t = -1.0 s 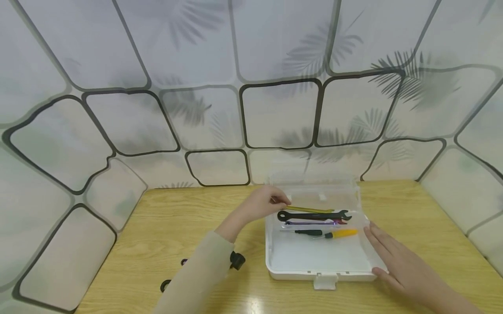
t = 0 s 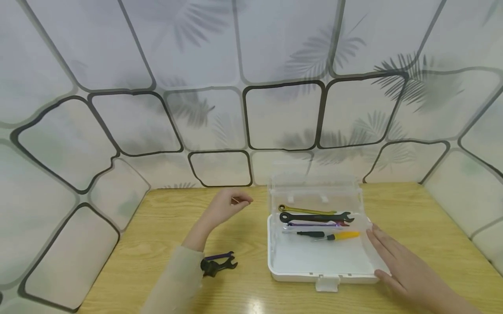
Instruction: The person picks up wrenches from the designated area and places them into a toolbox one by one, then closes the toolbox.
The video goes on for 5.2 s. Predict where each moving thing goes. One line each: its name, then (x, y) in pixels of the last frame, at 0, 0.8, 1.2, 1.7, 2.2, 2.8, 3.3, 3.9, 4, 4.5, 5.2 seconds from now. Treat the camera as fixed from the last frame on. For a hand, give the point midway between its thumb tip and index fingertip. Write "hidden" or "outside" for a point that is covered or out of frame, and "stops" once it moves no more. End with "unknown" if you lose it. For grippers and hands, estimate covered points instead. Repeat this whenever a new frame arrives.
small purple wrench: (211, 258) (211, 258) (211, 258) (211, 258) (211, 258) (211, 258) (211, 254) (211, 254) (211, 254) (210, 253) (213, 246)
left hand: (251, 202) (229, 216) (222, 225) (217, 234) (214, 245) (214, 254) (213, 255) (213, 256) (213, 256) (212, 254) (214, 248)

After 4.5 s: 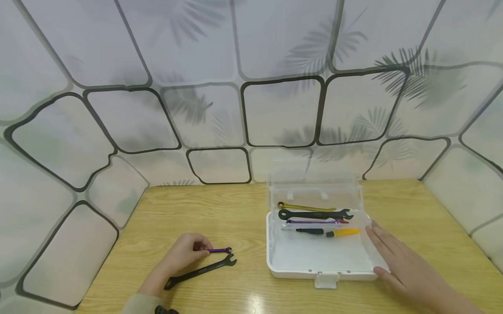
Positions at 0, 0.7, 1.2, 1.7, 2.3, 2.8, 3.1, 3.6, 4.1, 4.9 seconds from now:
small purple wrench: (209, 250) (212, 244) (214, 234) (225, 221) (247, 210) (265, 206) (274, 207) (290, 206) (306, 207) (320, 214)
left hand: (211, 252) (213, 245) (215, 234) (224, 222) (246, 210) (263, 206) (271, 206) (286, 205) (300, 207) (313, 212)

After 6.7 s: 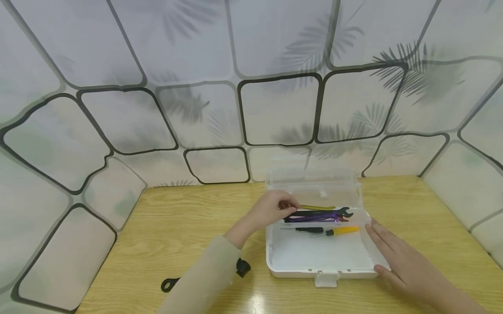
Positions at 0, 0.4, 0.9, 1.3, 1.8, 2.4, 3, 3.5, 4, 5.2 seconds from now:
left hand: (298, 209) (289, 209) (278, 209) (264, 209) (250, 214) (235, 227) (230, 233) (220, 244) (212, 256) (209, 273)

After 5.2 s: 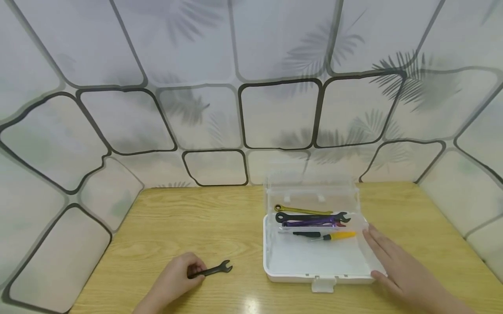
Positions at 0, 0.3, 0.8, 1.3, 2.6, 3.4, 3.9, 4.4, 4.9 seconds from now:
black combination wrench: (200, 273) (200, 273) (201, 274) (206, 269) (240, 221) (274, 208) (297, 202) (315, 201) (325, 201)
left hand: (205, 276) (205, 276) (207, 277) (212, 271) (242, 222) (275, 208) (296, 203) (314, 201) (323, 202)

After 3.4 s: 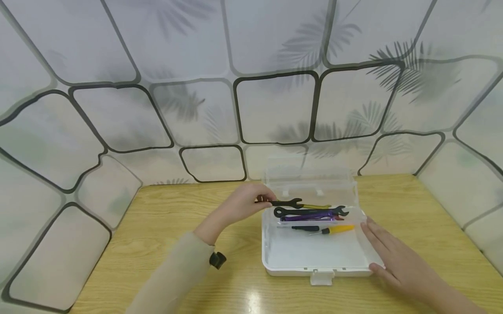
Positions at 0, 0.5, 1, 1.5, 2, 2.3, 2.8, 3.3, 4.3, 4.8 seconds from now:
black combination wrench: (272, 203) (295, 197) (313, 195) (322, 195) (321, 204) (319, 209) (316, 209) (310, 207) stops
left hand: (273, 203) (294, 198) (312, 196) (321, 197) (323, 205) (322, 209) (319, 208) (310, 206) (292, 187) (276, 180)
right hand: (362, 244) (362, 244) (362, 245) (362, 244) (362, 244) (362, 245) (362, 245) (362, 244) (364, 233) (359, 207)

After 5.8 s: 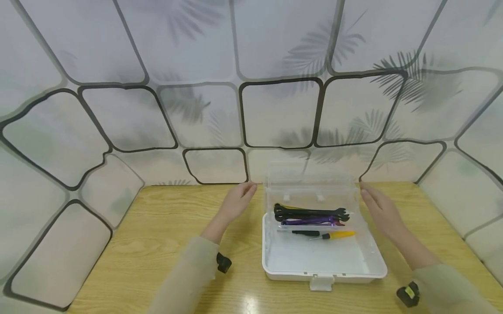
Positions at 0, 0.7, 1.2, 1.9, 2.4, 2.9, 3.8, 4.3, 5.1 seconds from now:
translucent toolbox lid: (310, 185) (310, 185) (310, 185) (312, 185) (313, 183) (316, 181) (317, 178) (317, 197) (321, 223)
left hand: (256, 185) (257, 193) (261, 193) (266, 190) (267, 187) (266, 184) (264, 179) (263, 186) (268, 208)
right hand: (362, 186) (357, 193) (357, 192) (354, 190) (354, 188) (352, 180) unknown

